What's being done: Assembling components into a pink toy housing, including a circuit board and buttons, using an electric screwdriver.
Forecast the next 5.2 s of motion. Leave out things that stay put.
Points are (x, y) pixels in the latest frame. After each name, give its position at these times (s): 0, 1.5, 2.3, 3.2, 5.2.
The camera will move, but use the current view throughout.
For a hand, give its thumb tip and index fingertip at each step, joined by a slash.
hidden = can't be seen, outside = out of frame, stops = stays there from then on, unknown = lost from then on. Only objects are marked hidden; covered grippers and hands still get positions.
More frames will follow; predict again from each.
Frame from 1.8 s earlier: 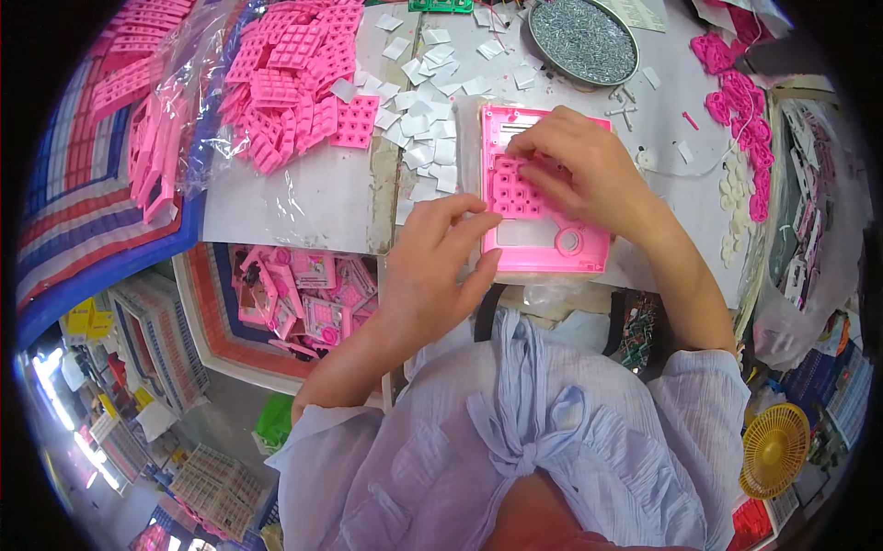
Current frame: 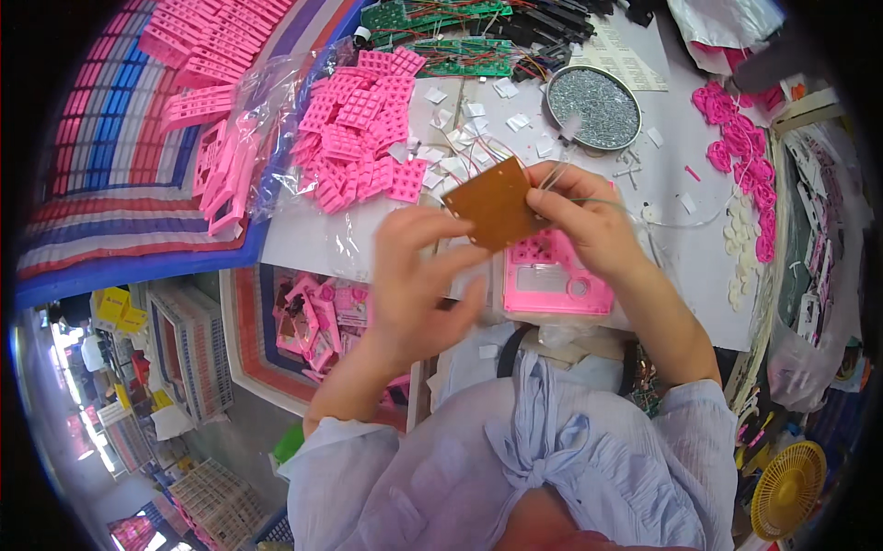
brown circuit board with wires: (495, 205) (445, 231) (492, 273) (557, 305) (540, 236)
left hand: (478, 263)/(479, 241) (430, 244)/(453, 212) (464, 270)/(509, 235) (528, 340)/(543, 301) (588, 94)/(583, 94)
right hand: (532, 193)/(509, 180) (521, 179)/(505, 205) (640, 376)/(627, 365) (568, 317)/(547, 283) (597, 263)/(589, 211)

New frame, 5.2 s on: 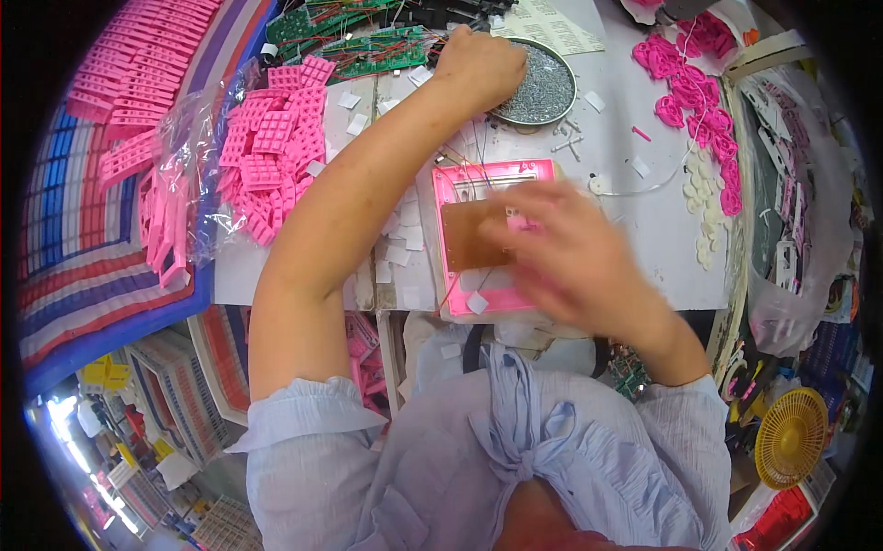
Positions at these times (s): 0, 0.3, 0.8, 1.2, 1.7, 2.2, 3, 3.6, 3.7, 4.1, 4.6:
gray electric screwdriver: hidden (733, 40) (681, 272) (668, 269) (631, 296) (652, 249) (601, 182) (672, 229) (691, 219) (622, 242) (599, 287)
left hand: (515, 66)/(510, 67) (519, 73)/(510, 69) (505, 287)/(501, 284) (485, 273)/(477, 279) (492, 285)/(490, 281) (477, 265)/(469, 261) (483, 274)/(476, 265) (507, 259)/(500, 245) (517, 240)/(522, 217) (506, 71)/(504, 74) (482, 133)/(477, 129)
right hand: (541, 255)/(521, 202) (745, 52)/(731, 24) (664, 278)/(648, 196) (647, 302)/(639, 211) (579, 325)/(587, 241) (559, 256)/(562, 200) (477, 205)/(491, 174) (591, 270)/(574, 193) (609, 240)/(594, 172) (498, 268)/(511, 227) (464, 290)/(474, 275)

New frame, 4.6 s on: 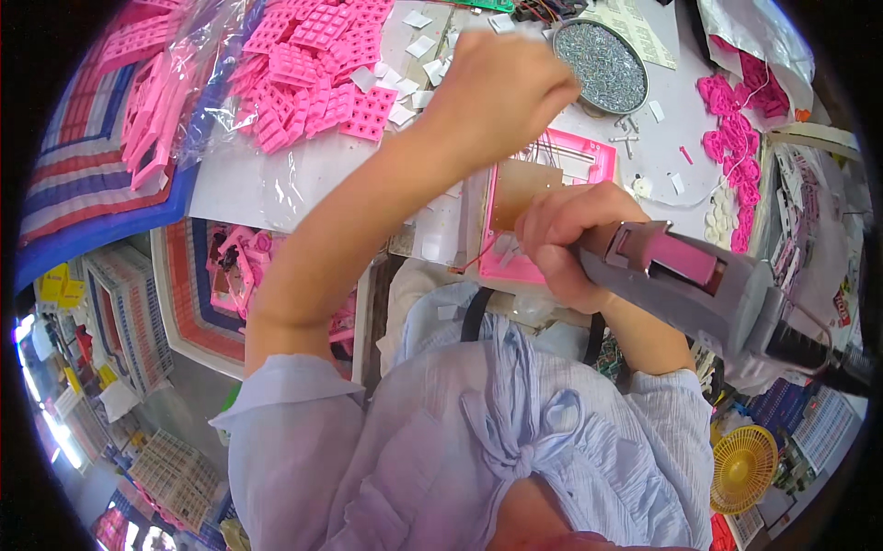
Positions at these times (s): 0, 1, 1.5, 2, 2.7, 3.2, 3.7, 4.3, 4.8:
gray electric screwdriver: (676, 282) (683, 152) (654, 127) (764, 67) stops
left hand: (566, 99)/(558, 94) (478, 226)/(469, 212) (497, 260)/(491, 249) (510, 225)/(514, 198) (498, 234)/(503, 222) (491, 236)/(500, 223) (498, 237)/(502, 226) (504, 231)/(504, 222) (509, 231)/(522, 213)
right hand: (525, 251)/(547, 238) (538, 147)/(551, 124) (507, 140)/(520, 118) (537, 225)/(529, 161) (532, 229)/(530, 220) (532, 225)/(530, 217) (532, 224)/(532, 205) (530, 251)/(535, 244) (527, 264)/(529, 248)

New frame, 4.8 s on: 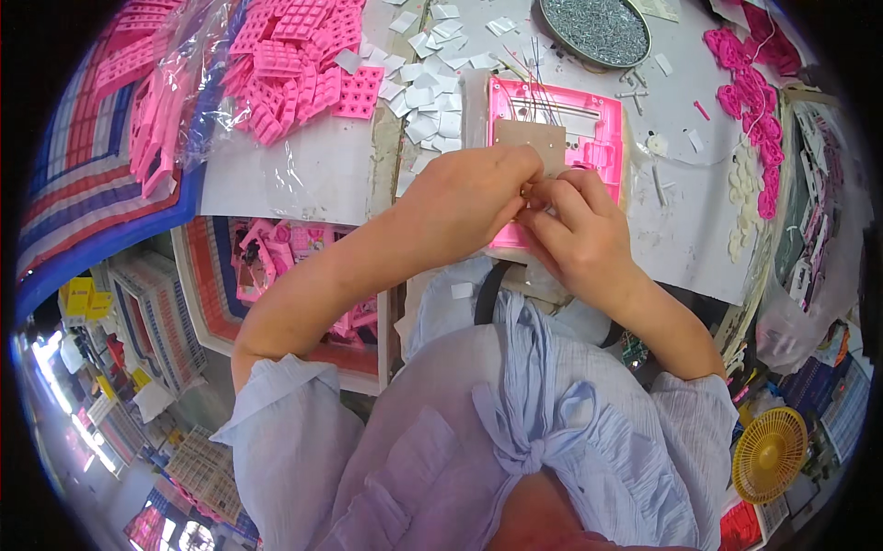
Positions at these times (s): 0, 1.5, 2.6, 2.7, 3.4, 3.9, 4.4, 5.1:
left hand: (516, 197)/(527, 177) (551, 229)/(550, 221) (545, 258)/(566, 243) (543, 258)/(564, 248) (545, 272)/(581, 251) (545, 236)/(565, 216) (532, 98)/(527, 82) (541, 124)/(549, 115)
right hand: (538, 232)/(539, 214) (572, 225)/(573, 185) (587, 261)/(588, 251) (587, 261)/(592, 251) (604, 260)/(602, 247) (545, 107)/(561, 106) (541, 161)/(537, 144) (583, 101)/(586, 93)

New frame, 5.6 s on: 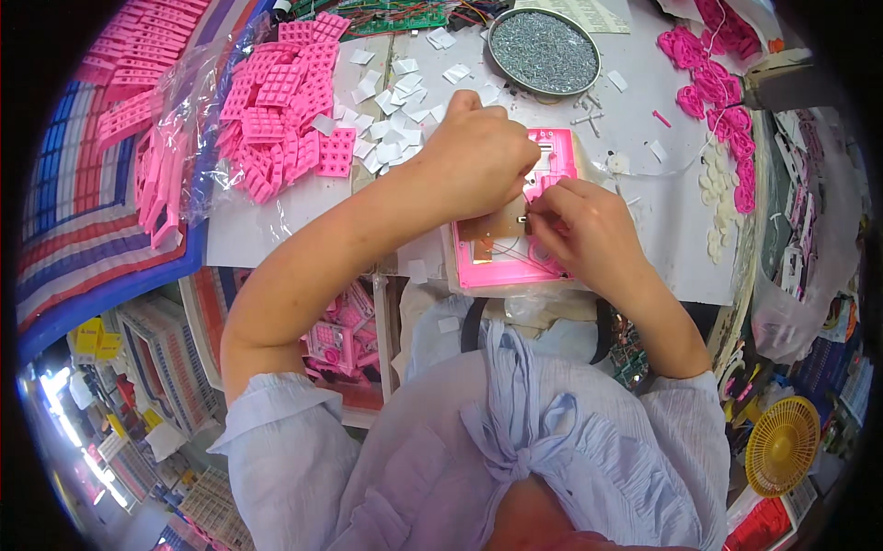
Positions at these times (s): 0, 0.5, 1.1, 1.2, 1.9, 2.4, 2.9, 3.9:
left hand: (509, 174)/(511, 170) (520, 181)/(513, 177) (517, 167)/(509, 158) (516, 167)/(508, 158) (507, 161)/(498, 157) (468, 103)/(458, 97) (488, 150)/(487, 133) (488, 169)/(487, 161)
right hand: (539, 220)/(547, 214) (554, 206)/(554, 196) (541, 183)/(540, 169) (543, 185)/(540, 171) (548, 204)/(533, 183) (546, 212)/(534, 184) (531, 152)/(529, 142) (522, 176)/(503, 140)

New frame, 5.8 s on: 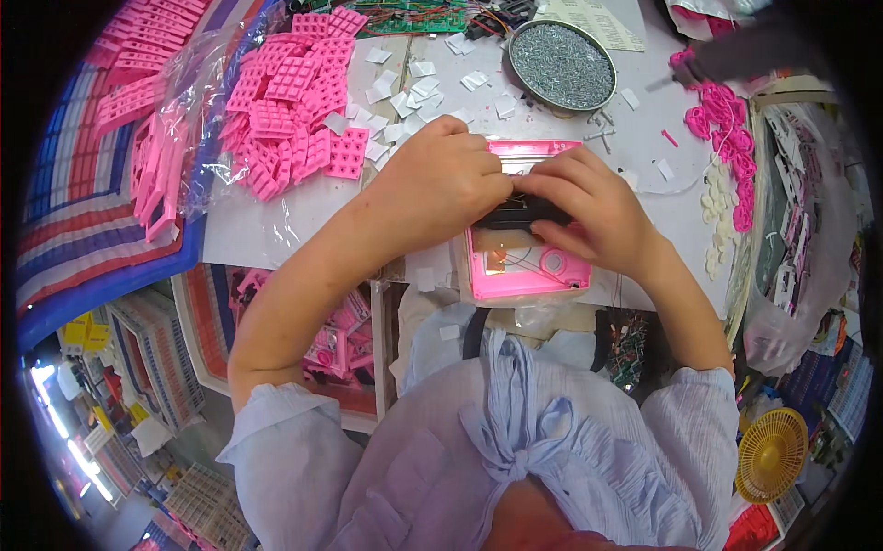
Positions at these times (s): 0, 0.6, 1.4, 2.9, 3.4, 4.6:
gray electric screwdriver: (745, 55) (745, 55) (745, 55) (759, 263) (717, 220) (716, 9)
black plastic compartment: (524, 209) (517, 213) (522, 208) (544, 202) (526, 210) (536, 166)
left hand: (484, 198)/(498, 188) (497, 202)/(494, 189) (513, 188)/(507, 178) (533, 240)/(534, 228) (504, 237)/(500, 199) (502, 219)/(486, 164)
right hand: (544, 226)/(526, 182) (540, 229)/(529, 196) (562, 239)/(553, 194) (690, 278)/(696, 182) (589, 201)/(606, 141) (562, 174)/(543, 144)

